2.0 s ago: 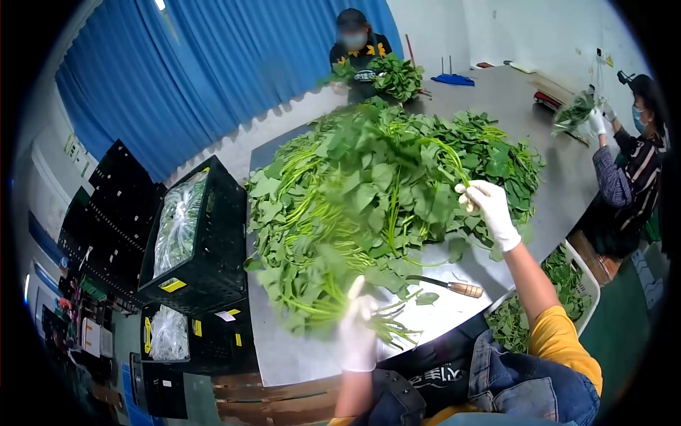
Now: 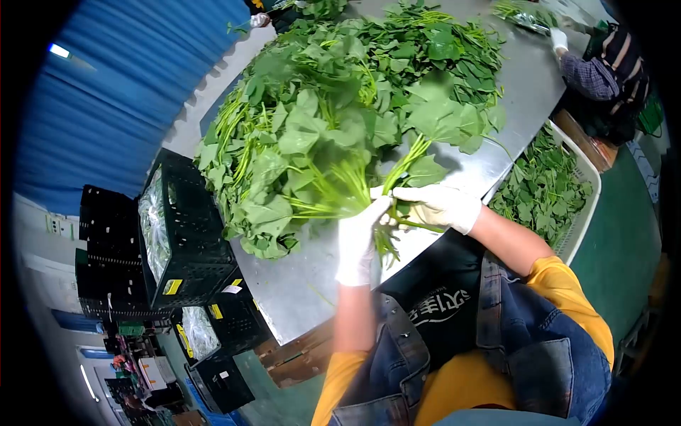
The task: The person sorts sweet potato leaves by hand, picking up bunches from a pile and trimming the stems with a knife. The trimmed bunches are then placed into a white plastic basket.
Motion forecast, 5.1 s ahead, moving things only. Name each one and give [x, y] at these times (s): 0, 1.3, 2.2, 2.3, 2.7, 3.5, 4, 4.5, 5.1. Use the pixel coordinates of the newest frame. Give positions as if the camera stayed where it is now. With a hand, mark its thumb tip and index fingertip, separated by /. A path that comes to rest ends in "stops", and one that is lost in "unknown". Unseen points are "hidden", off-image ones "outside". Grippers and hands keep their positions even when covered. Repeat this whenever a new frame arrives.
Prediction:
large bunch of sweet potato leaves: [328, 176] [256, 265] [313, 180] [304, 193] [313, 185] [285, 222] [257, 250] [271, 242] [272, 254]
leafy sweet potato sprig: hidden [334, 122] [360, 144] hidden hidden hidden hidden hidden hidden
handful of sweet potato stems: hidden hidden hidden hidden hidden hidden [363, 93] [370, 74] [364, 6]
left hand: [387, 201]/[386, 195] [276, 257]/[277, 242] [385, 193]/[372, 188] [372, 188]/[363, 187] [371, 195]/[370, 191] [312, 217]/[313, 212] [293, 241]/[292, 234] [314, 231]/[312, 224] [308, 235]/[307, 229]
right hand: [396, 191]/[374, 196] [332, 166]/[345, 161] [405, 213]/[404, 204] [455, 186]/[451, 188] [463, 172]/[447, 167] [416, 151]/[405, 144] [377, 87]/[380, 91] [365, 99]/[379, 106] [392, 38]/[394, 42]

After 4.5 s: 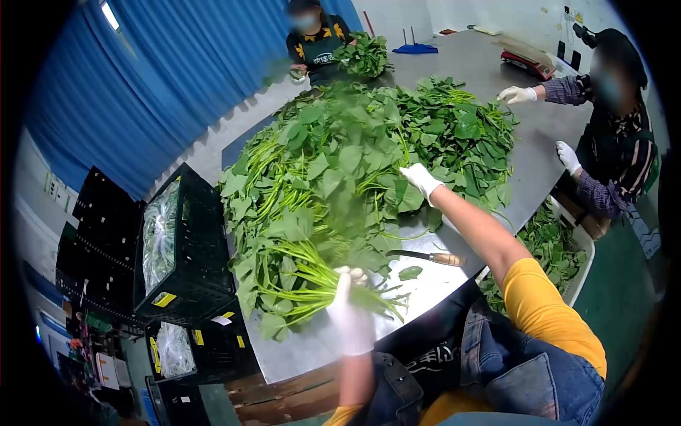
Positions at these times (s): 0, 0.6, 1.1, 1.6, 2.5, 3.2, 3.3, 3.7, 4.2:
large bunch of sweet potato leaves: [300, 279] [297, 291] [300, 283] [319, 259] [323, 261] [269, 280] [253, 298] [268, 295] [292, 282]
handful of sweet potato stems: [402, 144] [415, 83] [390, 96] [383, 197] [418, 209] hidden hidden hidden hidden
leafy sweet potato sprig: hidden hidden hidden hidden hidden hidden [383, 201] [417, 173] [478, 163]
left hand: [344, 276]/[342, 269] [336, 279]/[335, 274] [349, 270]/[348, 266] [370, 264]/[365, 257] [355, 256]/[353, 248] [306, 275]/[302, 262] [301, 287]/[291, 268] [309, 295]/[303, 279] [340, 275]/[333, 265]
right hand: [394, 166]/[405, 175] [433, 116]/[434, 120] [425, 168]/[428, 158] [391, 259]/[388, 255] [429, 244]/[418, 236] [417, 245]/[411, 233] [383, 231]/[381, 222] [376, 206]/[388, 205] [437, 186]/[440, 178]

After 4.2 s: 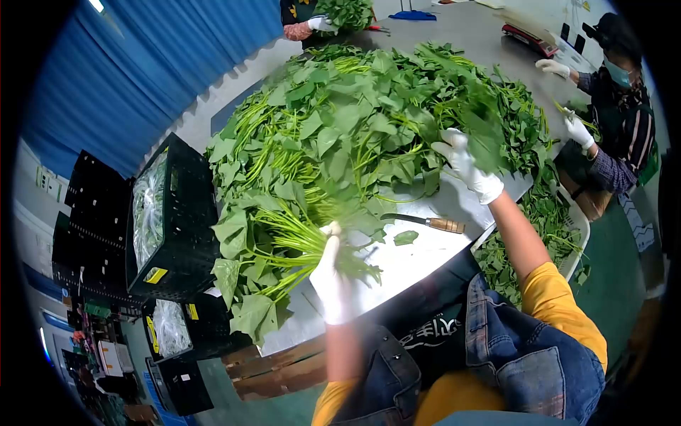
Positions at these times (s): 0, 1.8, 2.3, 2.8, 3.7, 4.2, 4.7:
large bunch of sweet potato leaves: [282, 247] [349, 219] [347, 213] [292, 234] [342, 210] [318, 222] [292, 230]
left hand: [333, 238]/[325, 227] [405, 229]/[403, 221] [396, 230]/[391, 219] [335, 232]/[335, 222] [397, 217]/[386, 204] [367, 223]/[356, 209] [332, 239]/[327, 226]
right hand: [435, 146]/[438, 139] [464, 249]/[460, 248] [450, 221]/[443, 210] [542, 172]/[524, 154] [408, 213]/[408, 207] [439, 196]/[431, 198] [483, 199]/[476, 194]

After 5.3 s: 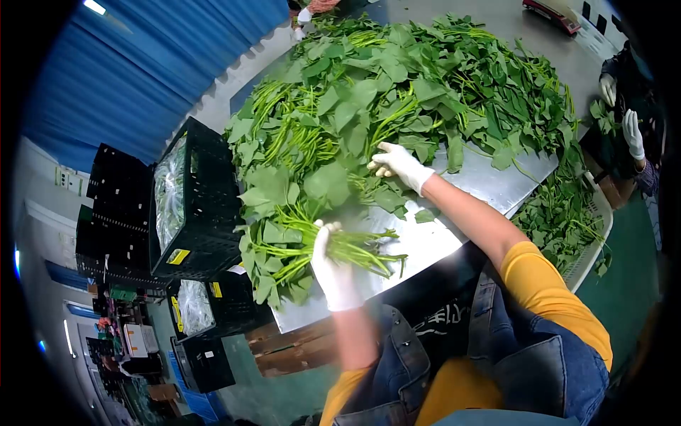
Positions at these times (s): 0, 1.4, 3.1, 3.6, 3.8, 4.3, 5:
large bunch of sweet potato leaves: [293, 234] [334, 203] [326, 216] [332, 202] [336, 204] [304, 215] [304, 226]
curved sweet potato stems: hidden hidden [436, 96] [436, 96] [436, 96] [436, 96] [462, 70]
left hand: [322, 230]/[318, 224] [388, 206]/[377, 197] [376, 212]/[367, 200] [384, 215]/[376, 205] [395, 220]/[387, 207] [355, 220]/[350, 204] [342, 225]/[334, 214]
right hand: [372, 157]/[370, 149] [405, 180]/[403, 195] [416, 180]/[420, 170] [403, 222]/[397, 206] [394, 210]/[387, 198] [574, 187]/[562, 157] [445, 123]/[450, 124]

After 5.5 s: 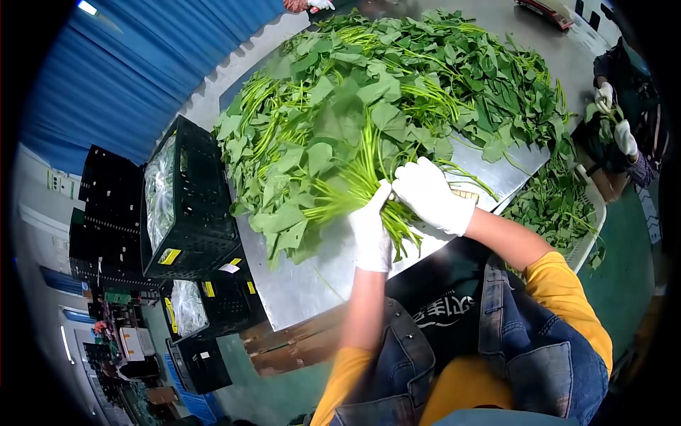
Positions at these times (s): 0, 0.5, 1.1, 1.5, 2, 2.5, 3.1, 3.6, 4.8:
large bunch of sweet potato leaves: [338, 190] [278, 216] [319, 198] [258, 215] [274, 216] [279, 225] [299, 216] [305, 201] [342, 182]
handful of sweet potato stems: hidden hidden hidden hidden [436, 95] [418, 83] [341, 88] [325, 145] hidden
left hand: [389, 191]/[376, 180] [310, 214]/[313, 207] [365, 207]/[351, 192] [292, 212]/[294, 207] [298, 220]/[301, 209] [313, 240]/[302, 219] [352, 202]/[344, 192] [355, 203]/[350, 191] [388, 194]/[391, 197]
right hand: [398, 191]/[399, 190] [396, 179]/[391, 177] [380, 191]/[380, 201] [529, 251]/[532, 247] [465, 126]/[463, 116] [433, 100]/[438, 96] [368, 137]/[380, 131] [371, 187]/[362, 171] [513, 257]/[515, 260]

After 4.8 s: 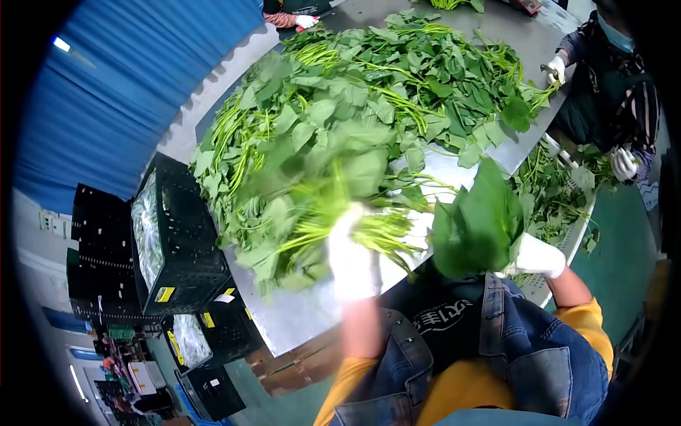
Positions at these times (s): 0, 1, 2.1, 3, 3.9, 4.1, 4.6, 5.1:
large bunch of sweet potato leaves: [314, 213] [247, 276] [298, 218] [311, 228] [274, 243] [288, 244] [286, 256] [295, 247]
handful of sweet potato stems: [402, 106] [400, 81] [315, 165] hidden hidden hidden hidden hidden
leafy sweet potato sprig: hidden hidden hidden [412, 136] [412, 136] [412, 136] [409, 134] [418, 46]
left hand: [361, 220]/[364, 222] [284, 267]/[276, 252] [358, 218]/[346, 204] [371, 218]/[362, 215] [315, 226]/[328, 219] [336, 229]/[332, 221] [337, 247]/[327, 227] [327, 229]/[324, 218]
right hand: [494, 269]/[498, 270] [439, 95]/[437, 88] [382, 229]/[393, 225] [395, 215]/[387, 212] [454, 258]/[450, 253] [478, 184]/[479, 166] [416, 141]/[418, 138] [446, 86]/[448, 83]

